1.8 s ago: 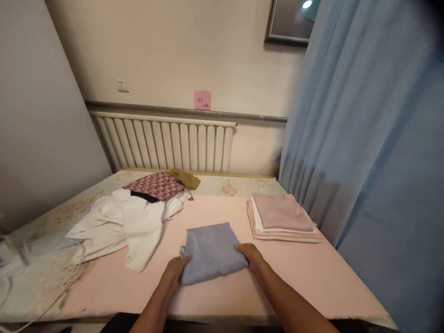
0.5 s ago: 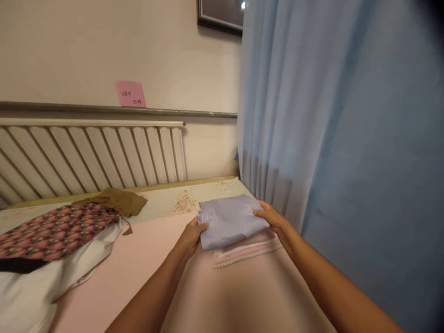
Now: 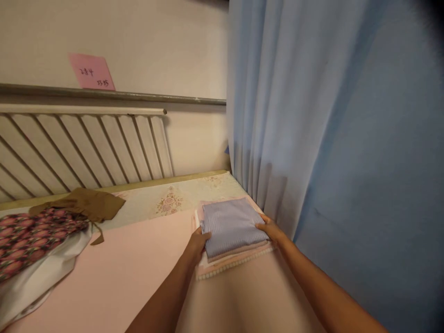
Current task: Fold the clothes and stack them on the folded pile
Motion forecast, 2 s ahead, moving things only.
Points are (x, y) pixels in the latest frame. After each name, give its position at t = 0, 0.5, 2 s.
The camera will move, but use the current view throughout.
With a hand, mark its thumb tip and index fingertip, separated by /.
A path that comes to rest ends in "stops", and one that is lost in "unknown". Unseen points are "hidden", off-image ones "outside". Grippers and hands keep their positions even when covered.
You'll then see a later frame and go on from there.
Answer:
left hand: (216, 230)/(213, 227) (212, 234)/(209, 229) (166, 314)/(172, 292)
right hand: (255, 223)/(252, 214) (260, 222)/(257, 211) (244, 232)/(240, 227)

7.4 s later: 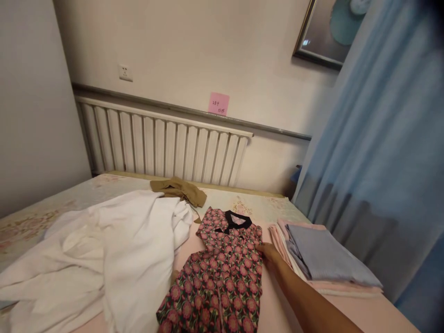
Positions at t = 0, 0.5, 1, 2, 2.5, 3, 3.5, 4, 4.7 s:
pink floral blouse with black collar: hidden (232, 266) (233, 277) (249, 310) (247, 322) (241, 324) (243, 327) (240, 312) (246, 323)

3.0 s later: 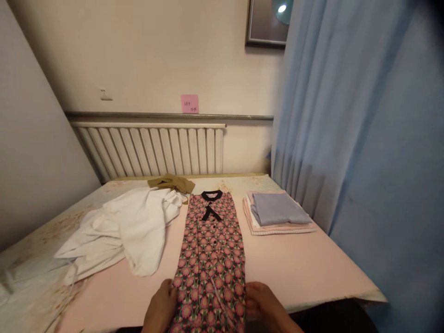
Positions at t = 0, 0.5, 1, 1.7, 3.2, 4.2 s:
left hand: (175, 284)/(175, 284) (176, 268)/(176, 274) stops
right hand: (240, 289)/(243, 294) (241, 244)/(243, 250) (234, 234)/(237, 232) (209, 268)/(209, 269) (224, 278)/(218, 277) (248, 290)/(247, 296)

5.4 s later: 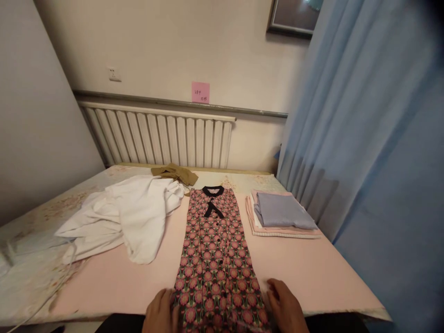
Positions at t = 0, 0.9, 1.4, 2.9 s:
left hand: (174, 305)/(174, 292) (201, 275)/(200, 258) (204, 264)/(201, 248) (206, 256)/(202, 242)
right hand: (271, 292)/(266, 284) (233, 280)/(228, 265) stops

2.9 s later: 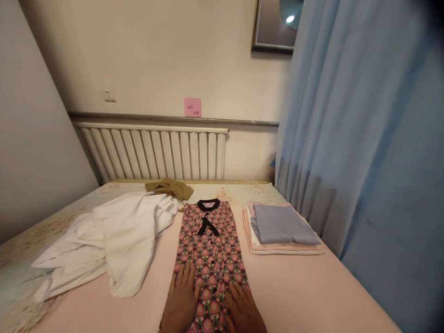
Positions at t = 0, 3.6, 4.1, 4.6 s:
pink floral blouse with black collar: (210, 266) (206, 255) (202, 254) (208, 254)
right hand: (231, 312)/(224, 294) (183, 206)/(185, 204) (182, 208)/(183, 210) (198, 202)/(200, 202)

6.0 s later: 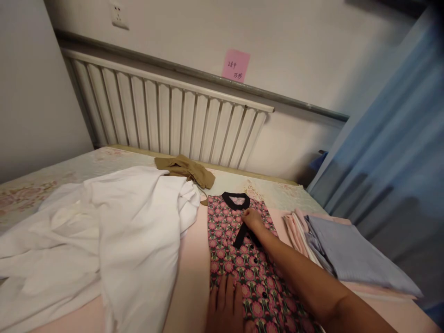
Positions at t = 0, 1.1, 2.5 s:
right hand: (246, 217)/(243, 218) (224, 202)/(218, 205) (222, 238)/(222, 224)

